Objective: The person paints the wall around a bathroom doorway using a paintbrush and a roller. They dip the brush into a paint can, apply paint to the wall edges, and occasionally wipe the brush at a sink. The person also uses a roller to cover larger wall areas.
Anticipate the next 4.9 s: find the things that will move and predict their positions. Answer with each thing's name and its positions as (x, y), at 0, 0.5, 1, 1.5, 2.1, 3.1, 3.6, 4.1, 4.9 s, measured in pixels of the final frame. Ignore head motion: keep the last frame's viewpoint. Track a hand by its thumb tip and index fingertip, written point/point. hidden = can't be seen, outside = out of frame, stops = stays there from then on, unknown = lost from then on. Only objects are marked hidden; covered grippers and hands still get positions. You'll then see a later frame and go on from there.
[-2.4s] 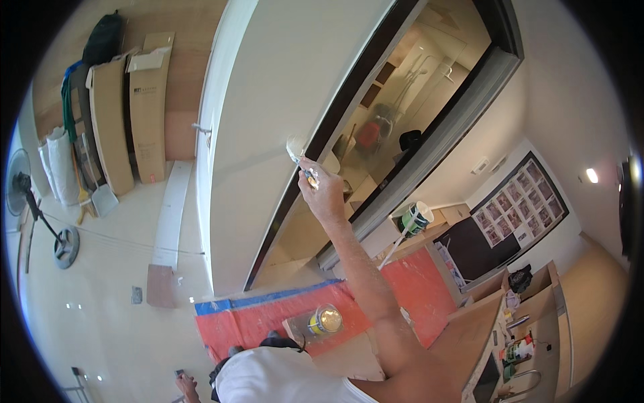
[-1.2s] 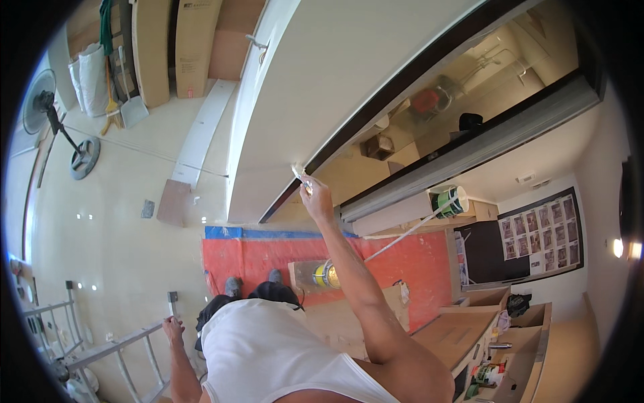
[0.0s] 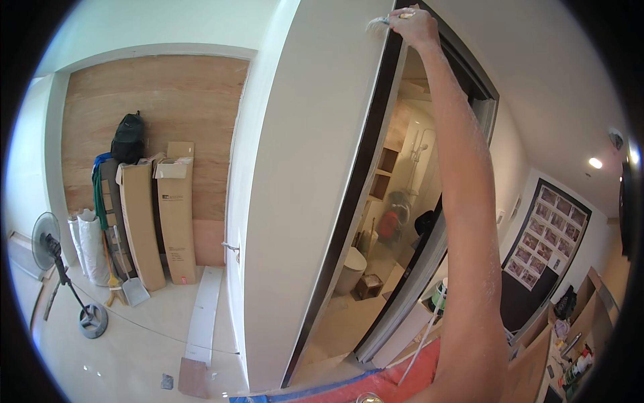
paintbrush with white-coated bristles: (388, 19) (341, 171) (371, 365) (390, 178) hidden hidden hidden hidden hidden
left hand: outside outside outside (224, 281)/(215, 263) (295, 191)/(274, 149) (298, 198)/(274, 150) (296, 198)/(273, 151) (299, 195)/(277, 150) (306, 199)/(285, 153)
right hand: (388, 10)/(392, 8) (350, 176)/(348, 169) (383, 372)/(381, 369) (401, 195)/(400, 179) outside outside outside outside outside

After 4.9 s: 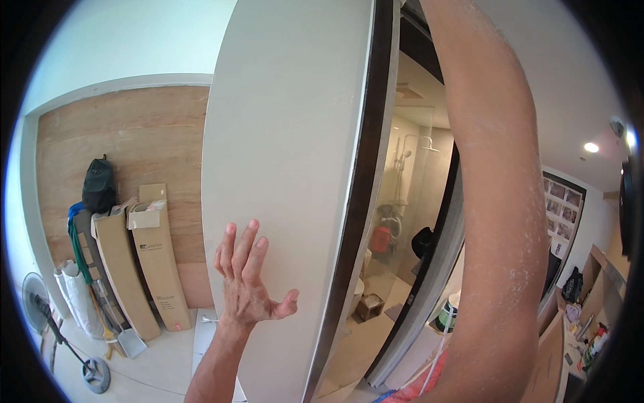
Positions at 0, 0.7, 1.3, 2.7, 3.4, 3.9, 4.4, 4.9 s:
paintbrush with white-coated bristles: hidden hidden hidden hidden outside (374, 8) (375, 24) (375, 61)
right hand: outside outside outside outside outside (373, 18)/(373, 4) (375, 37)/(376, 19) (379, 82)/(378, 60)

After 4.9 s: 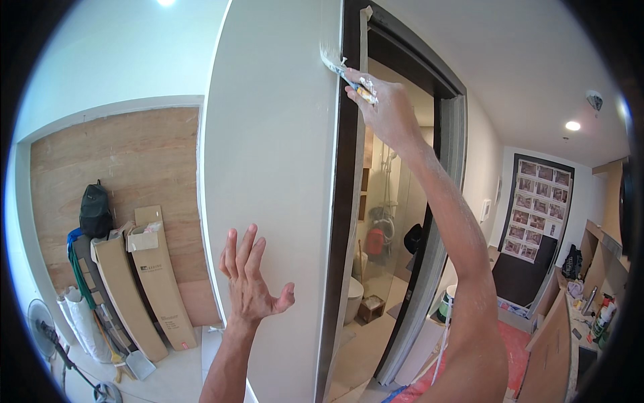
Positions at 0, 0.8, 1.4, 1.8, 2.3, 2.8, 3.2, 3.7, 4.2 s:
paintbrush with white-coated bristles: (345, 76) (345, 148) (385, 28) outside (351, 25) (347, 150) (384, 13) (366, 38) (348, 65)
right hand: (351, 94)/(348, 74) (357, 170)/(348, 147) (404, 34)/(401, 28) outside (358, 17)/(361, 20) (361, 145)/(359, 141) (394, 11)/(389, 12) outside (354, 58)/(353, 62)

